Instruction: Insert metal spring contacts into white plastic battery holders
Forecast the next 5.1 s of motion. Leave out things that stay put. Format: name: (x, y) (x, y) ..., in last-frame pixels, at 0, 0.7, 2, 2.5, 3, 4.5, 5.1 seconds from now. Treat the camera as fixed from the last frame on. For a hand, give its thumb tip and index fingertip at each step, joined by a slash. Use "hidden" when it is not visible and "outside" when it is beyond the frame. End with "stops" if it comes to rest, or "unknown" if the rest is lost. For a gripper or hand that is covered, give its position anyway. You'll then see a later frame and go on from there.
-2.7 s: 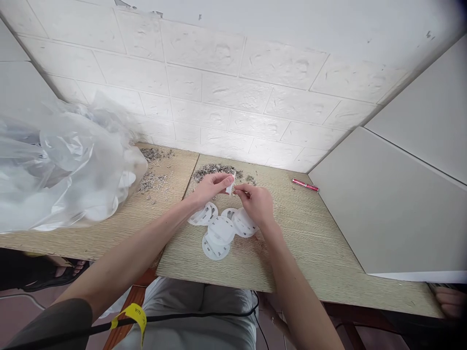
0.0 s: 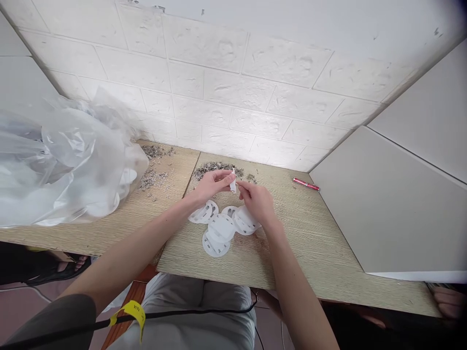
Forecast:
round white plastic battery holder: (233, 181) (234, 183) (232, 180) (240, 182) (251, 210) (252, 216) (252, 216)
thin wooden stick tool: (239, 185) hidden (239, 187) (252, 194) (270, 202) hidden (257, 248)
left hand: (237, 174)/(239, 175) (238, 182)/(237, 175) (232, 173)/(236, 173) (241, 187)/(246, 174) (247, 204)/(248, 185) (256, 246)/(257, 236) (245, 248)/(247, 244)
right hand: (242, 187)/(232, 187) (240, 188)/(235, 197) (242, 186)/(235, 191) (242, 178)/(241, 183) (260, 200)/(259, 199) (254, 252)/(266, 249) (249, 251)/(251, 255)

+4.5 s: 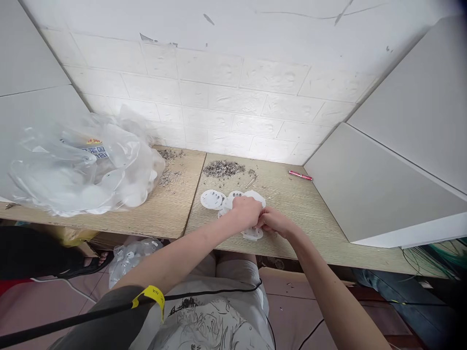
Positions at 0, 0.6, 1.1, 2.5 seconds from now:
round white plastic battery holder: hidden hidden (223, 222) (203, 219)
thin wooden stick tool: hidden (259, 225) (238, 213) (249, 181)
left hand: (259, 223)/(259, 217) (250, 225)/(251, 223) (226, 219)/(228, 206) (208, 213)/(205, 206)
right hand: (257, 226)/(266, 223) (253, 226)/(255, 231) (234, 213)/(230, 213) (183, 183)/(178, 184)

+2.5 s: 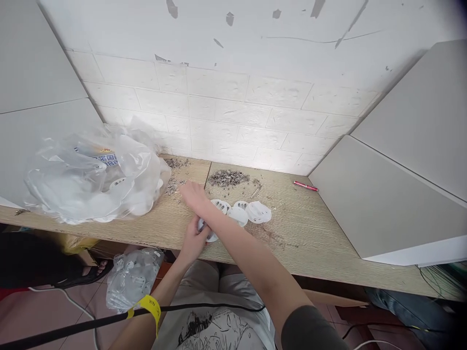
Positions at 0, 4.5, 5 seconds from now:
round white plastic battery holder: (208, 229) (218, 233) (213, 234)
left hand: (214, 223)/(210, 216) (219, 228)/(222, 224) (218, 226)/(221, 221)

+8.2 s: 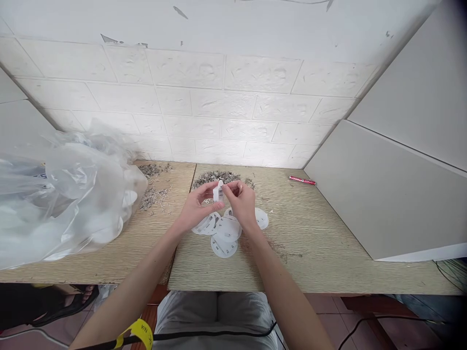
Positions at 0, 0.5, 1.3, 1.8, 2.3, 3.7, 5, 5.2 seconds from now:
round white plastic battery holder: (218, 192) (217, 190) (212, 188) (208, 185) (209, 186) (218, 195) (223, 198) (224, 198)
thin wooden stick tool: hidden hidden hidden (254, 196) (248, 189) (240, 204) (237, 194) (237, 194)
left hand: (224, 203)/(222, 183) (223, 199)/(218, 181) (208, 186)/(218, 184) (201, 179)/(214, 184) (204, 181)/(215, 185) (220, 198)/(226, 193) (226, 205)/(230, 190) (228, 205)/(231, 191)
right hand: (224, 185)/(225, 190) (226, 187)/(222, 187) (225, 186)/(220, 187) (255, 195)/(246, 197) (239, 184)/(237, 188) (231, 196)/(227, 200) (229, 193)/(237, 201) (230, 193)/(237, 201)

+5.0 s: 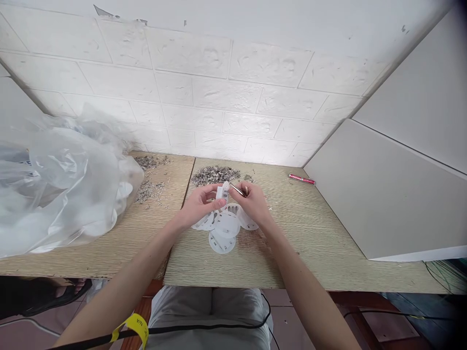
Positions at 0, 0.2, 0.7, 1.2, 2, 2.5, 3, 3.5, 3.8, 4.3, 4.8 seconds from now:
thin wooden stick tool: (237, 190) (237, 190) (245, 190) (242, 193) (242, 203) (237, 204) (238, 197) (237, 197) stops
right hand: (229, 189)/(237, 197) (230, 189)/(237, 197) (231, 186)/(232, 194) (234, 190)/(228, 193) (232, 192)/(229, 198) stops

